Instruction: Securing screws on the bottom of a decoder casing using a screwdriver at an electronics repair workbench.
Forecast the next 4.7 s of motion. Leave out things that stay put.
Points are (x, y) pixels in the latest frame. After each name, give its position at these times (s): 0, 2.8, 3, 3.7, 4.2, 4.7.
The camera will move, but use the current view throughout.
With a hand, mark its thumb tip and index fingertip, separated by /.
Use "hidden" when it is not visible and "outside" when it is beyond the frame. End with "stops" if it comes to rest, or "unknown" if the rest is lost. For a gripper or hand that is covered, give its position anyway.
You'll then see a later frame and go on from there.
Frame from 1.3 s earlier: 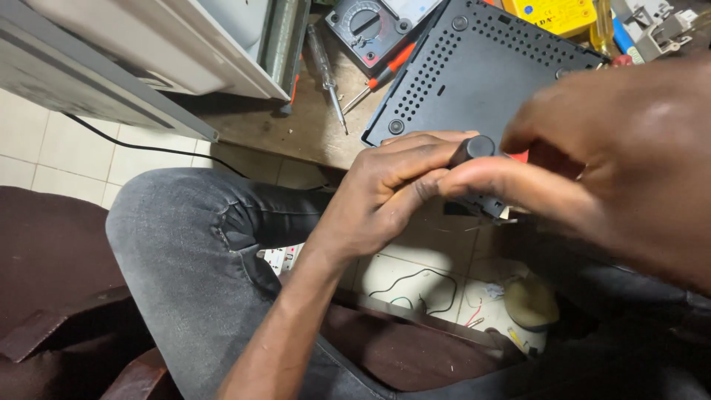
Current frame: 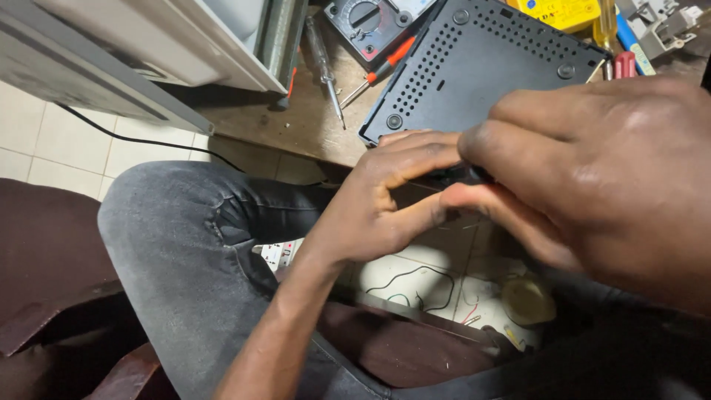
black GOtv decoder: (478, 83) (488, 93) (488, 93) (488, 93) (488, 93) (491, 102)
black-handled screwdriver: (472, 173) (415, 118) (366, 102) (372, 102) (349, 98) (353, 120)
left hand: (460, 195)/(479, 156) (448, 157)/(439, 130) (402, 121)/(400, 114) (395, 118)/(404, 107) (371, 124)/(380, 92) (371, 134)/(365, 120)
right hand: (444, 193)/(499, 164) (467, 137)/(467, 132) (462, 192)/(453, 167) (656, 76)/(655, 68) (641, 93)/(654, 98) (587, 115)/(586, 66)

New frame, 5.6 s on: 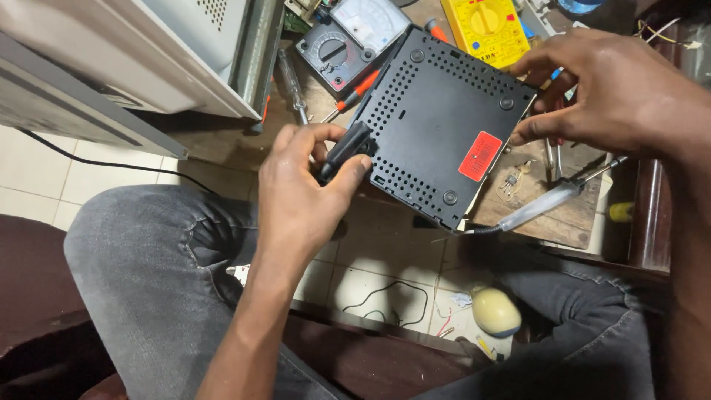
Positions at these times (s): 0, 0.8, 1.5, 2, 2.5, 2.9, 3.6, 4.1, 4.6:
black GOtv decoder: (440, 128) (443, 129) (426, 123) (422, 125) (416, 118) (428, 117) (438, 123) (441, 128) (441, 128)
black-handled screwdriver: (340, 156) (340, 158) (449, 138) (457, 158) (425, 151) (400, 190) hidden hidden (474, 149)
left hand: (362, 164)/(347, 140) (368, 166)/(355, 143) (378, 207)/(359, 128) (402, 209)/(352, 121) (407, 213)/(354, 120) (381, 221)/(353, 121) (341, 205)/(349, 117) (356, 197)/(348, 117) (437, 239)/(384, 118)
right hand: (516, 141)/(516, 79) (513, 144)/(528, 89) (443, 153)/(440, 123) (446, 157)/(453, 146) (409, 164)/(426, 139) (374, 208)/(392, 182) (382, 226)/(380, 224) (393, 244)/(383, 226) (445, 167)/(457, 167)

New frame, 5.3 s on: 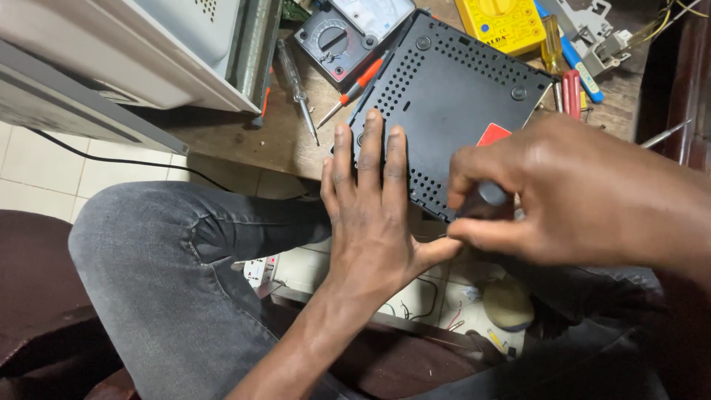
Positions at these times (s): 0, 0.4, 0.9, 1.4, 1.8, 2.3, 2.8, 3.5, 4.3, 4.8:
black GOtv decoder: (453, 113) (453, 114) (450, 111) (425, 118) (421, 124) (426, 128) (422, 119) (427, 129) (415, 121) (415, 122)
black-handled screwdriver: (483, 201) (482, 252) (630, 131) (611, 116) (554, 153) (573, 138) (549, 121) (552, 142) outside outside
left hand: (465, 246)/(397, 131) (469, 244)/(399, 130) (455, 239)/(395, 122) (385, 223)/(378, 113) (430, 213)/(399, 62) (424, 215)/(434, 64) (419, 189)/(424, 47) (418, 217)/(434, 63) (398, 165)/(367, 56) (400, 166)/(365, 62)
right hand: (458, 234)/(461, 213) (459, 251)/(473, 243) (562, 120)/(584, 127) (544, 150)/(557, 120) (517, 168)/(525, 144) (532, 155)/(537, 126) (534, 137)/(524, 114) (522, 160)/(510, 126) (478, 22)/outside outside

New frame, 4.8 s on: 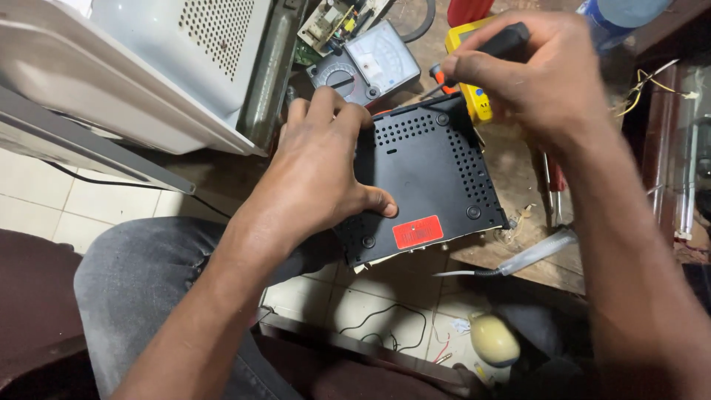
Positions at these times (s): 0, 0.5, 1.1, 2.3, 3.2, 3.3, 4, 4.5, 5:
black GOtv decoder: (413, 178) (415, 182) (413, 185) (415, 183) (415, 186) (414, 188) (411, 186) (421, 193) (421, 193)
black-handled screwdriver: (483, 56) (461, 61) (438, 56) (436, 52) (412, 36) (411, 38) (439, 54) (425, 71) (437, 88)
left hand: (398, 217)/(369, 121) (422, 271)/(384, 112) (420, 273)/(383, 111) (435, 230)/(384, 109) (435, 248)/(393, 105) (434, 251)/(395, 109) (430, 208)/(377, 120) (432, 166)/(387, 116) (416, 163)/(387, 118)
right hand: (440, 65)/(459, 68) (429, 58)/(445, 66) (409, 60)/(422, 84) (401, 62)/(416, 68) (384, 52)/(416, 77) (382, 52)/(412, 79) (415, 16)/(425, 75) (387, 84)/(438, 92) (398, 91)/(423, 101)

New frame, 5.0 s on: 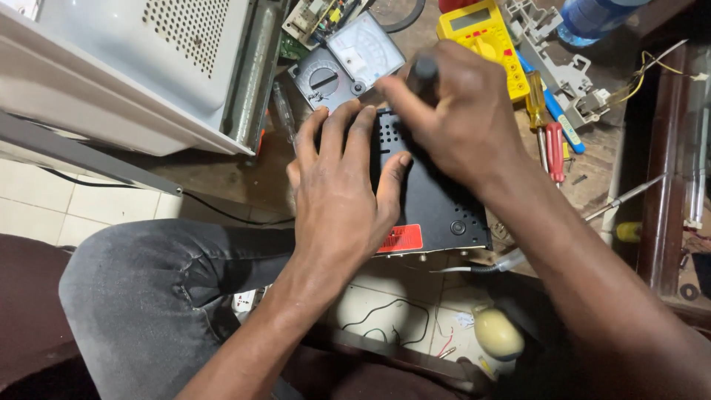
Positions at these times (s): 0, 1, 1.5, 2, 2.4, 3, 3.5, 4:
black GOtv decoder: (409, 189) (412, 190) (414, 192) (401, 188) (406, 177) (419, 120) (419, 125) (412, 118)
black-handled screwdriver: (422, 78) (411, 30) (430, 31) (485, 108) (527, 87) (578, 96) (575, 109) (558, 126)
left hand: (402, 158)/(371, 111) (412, 159)/(379, 105) (412, 159)/(377, 104) (395, 168)/(326, 91) (345, 141)/(313, 89) (328, 151)/(313, 62) (322, 155)/(314, 66) (324, 127)/(294, 3)
right hand: (381, 83)/(407, 92) (382, 46)/(402, 79) (396, 34)/(416, 73) (442, 130)/(467, 119) (461, 122)/(488, 90) (486, 171)/(517, 86) (488, 180)/(517, 89) (469, 182)/(507, 93)

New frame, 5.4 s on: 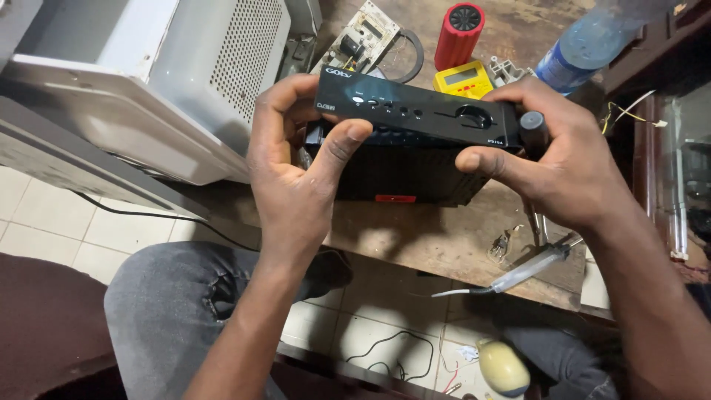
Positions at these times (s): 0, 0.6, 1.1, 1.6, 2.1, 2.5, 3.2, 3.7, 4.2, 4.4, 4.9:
black GOtv decoder: (411, 139) (417, 142) (413, 143) (412, 142) (412, 148) (409, 151) (407, 155) (405, 158) (406, 161) (407, 162) (408, 171)
black-handled screwdriver: (532, 133) (537, 131) (532, 133) (530, 135) (533, 138) (531, 141) (528, 148) (526, 151) (528, 157) (529, 157) (530, 166)
left hand: (365, 123)/(319, 82) (368, 133)/(367, 124) (360, 134)/(361, 131) (359, 136)/(362, 121) (302, 120)/(293, 114) (319, 123)/(333, 109) (333, 127)/(344, 127) (338, 132)/(342, 130) (339, 141)/(347, 134) (340, 141)/(349, 136) (340, 155)/(349, 147)
right hand: (463, 159)/(483, 111) (467, 155)/(483, 111) (461, 156)/(479, 113) (459, 160)/(479, 109) (460, 160)/(479, 110) (457, 166)/(477, 110) (454, 187)/(472, 119) (474, 174)/(469, 125) (470, 205)/(467, 133) (471, 208)/(466, 133) (477, 223)/(459, 142)

